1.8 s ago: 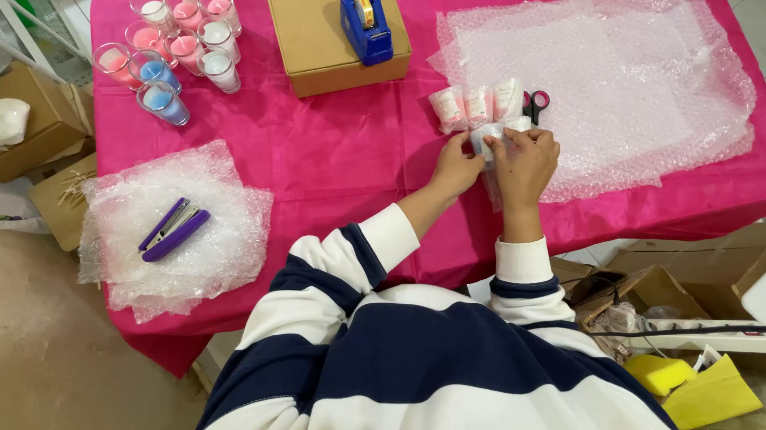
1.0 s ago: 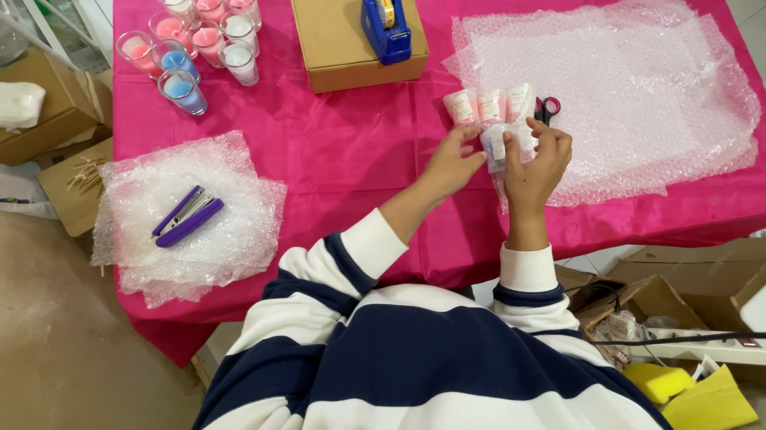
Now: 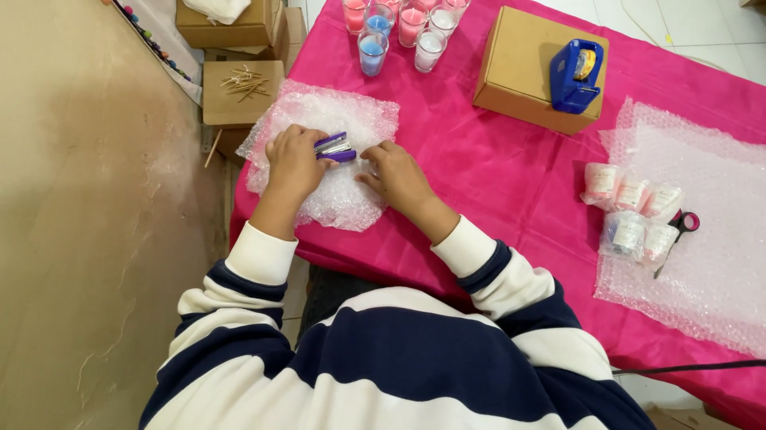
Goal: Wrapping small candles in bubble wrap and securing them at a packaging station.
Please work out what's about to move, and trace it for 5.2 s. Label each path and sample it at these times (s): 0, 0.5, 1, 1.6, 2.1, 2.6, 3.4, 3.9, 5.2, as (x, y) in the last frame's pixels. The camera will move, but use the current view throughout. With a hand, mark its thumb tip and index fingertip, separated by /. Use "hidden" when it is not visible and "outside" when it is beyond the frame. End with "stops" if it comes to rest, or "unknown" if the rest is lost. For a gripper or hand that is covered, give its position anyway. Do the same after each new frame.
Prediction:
purple stapler: (328, 149) (259, 93) (294, 122) (322, 151) (325, 155) (325, 155) (325, 155) (324, 156) (412, 60)
rectangular bubble wrap piece: hidden hidden (392, 129) (481, 143) (426, 153) (471, 174) (507, 175) stops
ragged bubble wrap piece: hidden hidden (362, 117) (452, 120) (396, 132) (433, 151) (356, 89) (252, 91) (321, 109)
left hand: (332, 164)/(324, 137) (249, 102)/(249, 74) (297, 127)/(282, 100) (335, 163)/(316, 126) (377, 164)/(388, 162) (432, 177)/(429, 155) (326, 91)/(327, 87) (220, 113)/(231, 107) (293, 113)/(298, 106)
right hand: (362, 177)/(362, 158) (373, 142)/(378, 141) (452, 113)/(457, 115) (547, 137)/(551, 144) (479, 175)/(484, 176) (494, 188)/(503, 175) (532, 183)/(576, 160) (358, 172)/(356, 140) (418, 79)/(429, 44)

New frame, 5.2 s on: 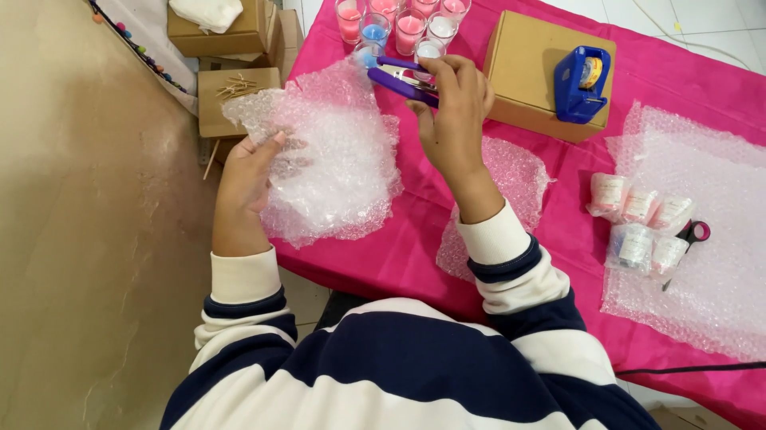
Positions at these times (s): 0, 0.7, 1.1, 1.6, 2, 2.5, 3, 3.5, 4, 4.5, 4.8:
purple stapler: (405, 80) (334, 163) (354, 162) stops
rectangular bubble wrap piece: (505, 197) (505, 197) (505, 197) (498, 204) (513, 185) (504, 192) (509, 186) (517, 175) (508, 170) (508, 169) (512, 176)
ragged bubble wrap piece: (314, 125) (318, 148) stops
left hand: (284, 134)/(290, 125) (271, 127)/(233, 115) (404, 101)/(391, 70) (481, 178)/(473, 133) (483, 160)/(477, 151) (480, 151)/(469, 146) (477, 164)/(468, 157) (472, 164)/(475, 136) (458, 160)/(459, 134) (459, 159)/(464, 140) (465, 156)/(462, 139)
right hand: (412, 98)/(423, 63) (342, 176)/(340, 132) (486, 168)/(510, 131) (518, 182)/(533, 148) (537, 167)/(569, 141) (552, 164)/(570, 166) (597, 159)/(603, 166) (605, 157)/(617, 154) (567, 172)/(569, 165) (554, 172)/(569, 152) (573, 161)/(595, 149)

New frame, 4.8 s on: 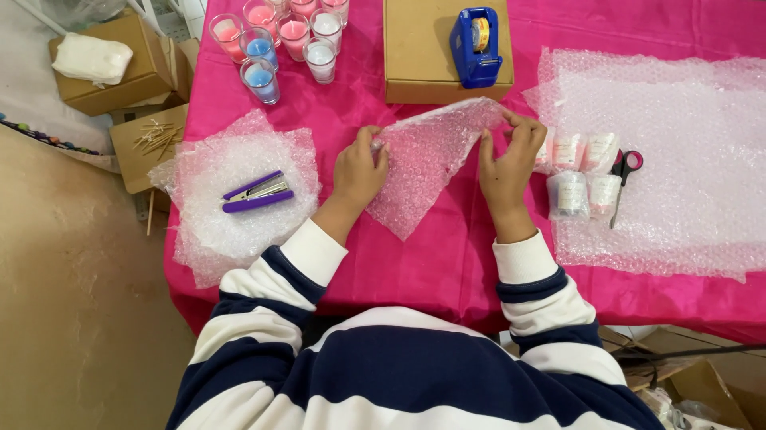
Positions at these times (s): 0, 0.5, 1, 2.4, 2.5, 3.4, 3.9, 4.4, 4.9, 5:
rectangular bubble wrap piece: (426, 161) (425, 158) (419, 162) (419, 162) (419, 162) (426, 161) (427, 154) (427, 147) stops
blue candle in glass: (261, 81) (261, 81) (262, 79) (435, 155) (449, 146) (478, 137) (444, 144) (421, 166) (411, 188) (411, 189)
left hand: (387, 149)/(379, 133) (389, 144)/(373, 115) (285, 92)/(234, 60) (409, 151)/(405, 138) (397, 146)/(397, 141) (394, 181)/(397, 151) (399, 166)/(394, 142) (388, 163)/(383, 127) (391, 162)/(391, 145) (391, 160)/(390, 144)
right hand: (487, 129)/(502, 112) (460, 141)/(469, 123) (450, 151)/(451, 135) (431, 171)/(445, 137) (453, 158)/(467, 131) (467, 145)/(485, 128) (441, 156)/(458, 128) (421, 182)/(422, 153) (412, 199)/(415, 173) (412, 201)/(414, 174)

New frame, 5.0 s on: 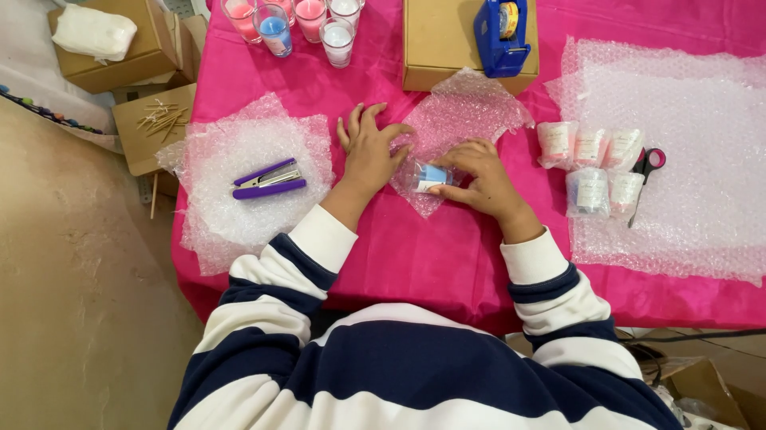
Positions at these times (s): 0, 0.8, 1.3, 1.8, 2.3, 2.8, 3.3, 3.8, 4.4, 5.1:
left hand: (408, 149)/(407, 131) (406, 150)/(403, 131) (406, 150)/(403, 131) (429, 189)/(427, 158) (427, 185)/(425, 159) (425, 179)/(422, 158) (426, 178)/(421, 157) (431, 188)/(428, 153) (427, 191)/(426, 155) (426, 181)/(426, 155)
right hand: (431, 192)/(433, 164) (431, 211)/(436, 162) (426, 216)/(434, 174) (427, 208)/(436, 173) (428, 211)/(437, 155) (423, 221)/(429, 199) (425, 201)/(431, 193) (428, 190)/(436, 185) (431, 176)/(437, 161) (430, 183)/(437, 170)

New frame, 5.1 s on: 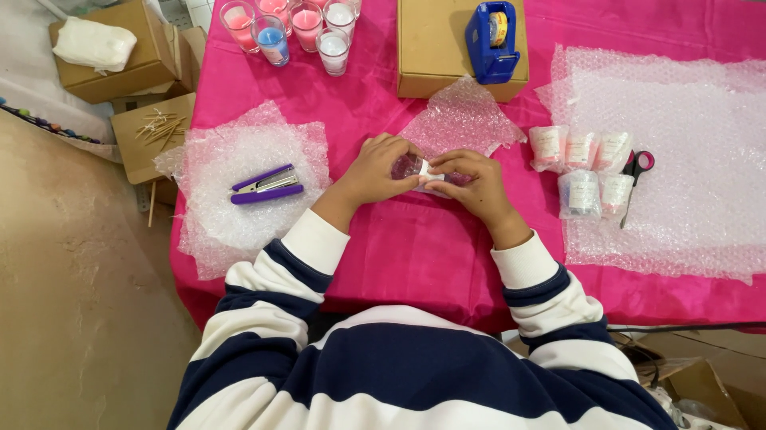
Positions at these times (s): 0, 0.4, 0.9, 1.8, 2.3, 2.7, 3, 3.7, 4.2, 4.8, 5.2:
rectangular bubble wrap piece: (454, 131) (456, 130) (453, 129) (453, 132) (451, 143) (442, 154) (443, 156) (438, 171) (445, 168) (471, 142) (472, 137)
left hand: (422, 183)/(421, 158) (424, 173)/(426, 167) (425, 190)/(429, 161) (421, 187)/(431, 158) (424, 184)/(430, 157) (423, 183)/(416, 161) (424, 181)/(412, 161) (416, 167)/(415, 147) (421, 168)/(418, 148) (435, 180)/(435, 158) (434, 180)/(434, 156)
right hand: (425, 186)/(431, 172) (432, 170)/(435, 160) (443, 155)/(445, 143) (464, 130)/(489, 116) (464, 154)/(473, 139) (463, 166)/(465, 157) (458, 170)/(461, 159) (447, 179)/(444, 167) (450, 166)/(452, 153) (505, 125)/(523, 115) (523, 113)/(557, 89)

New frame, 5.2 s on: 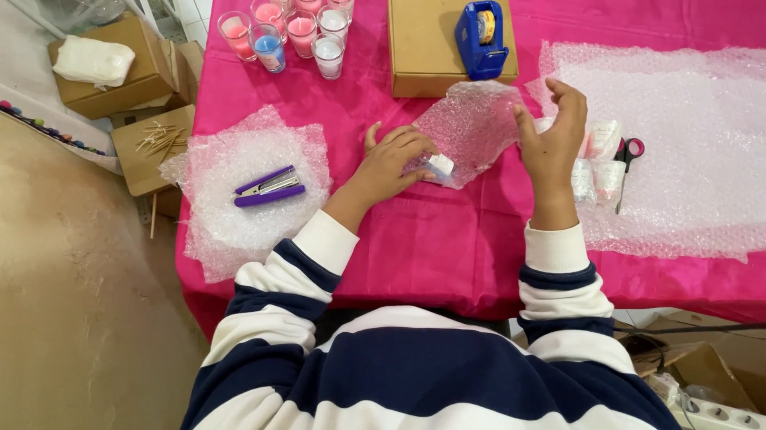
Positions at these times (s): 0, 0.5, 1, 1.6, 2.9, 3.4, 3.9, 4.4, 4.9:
rectangular bubble wrap piece: (468, 131) (466, 132) (476, 138) (466, 144) (456, 160) (451, 161) (451, 163) (444, 165) (440, 172)
right hand: (516, 105)/(548, 80) (442, 174)/(444, 157) (440, 175)/(444, 159) (471, 129)/(505, 93) (437, 185)/(473, 143) (434, 177)/(468, 139) (436, 177)/(471, 130) (437, 180)/(464, 145) (439, 180)/(466, 145)

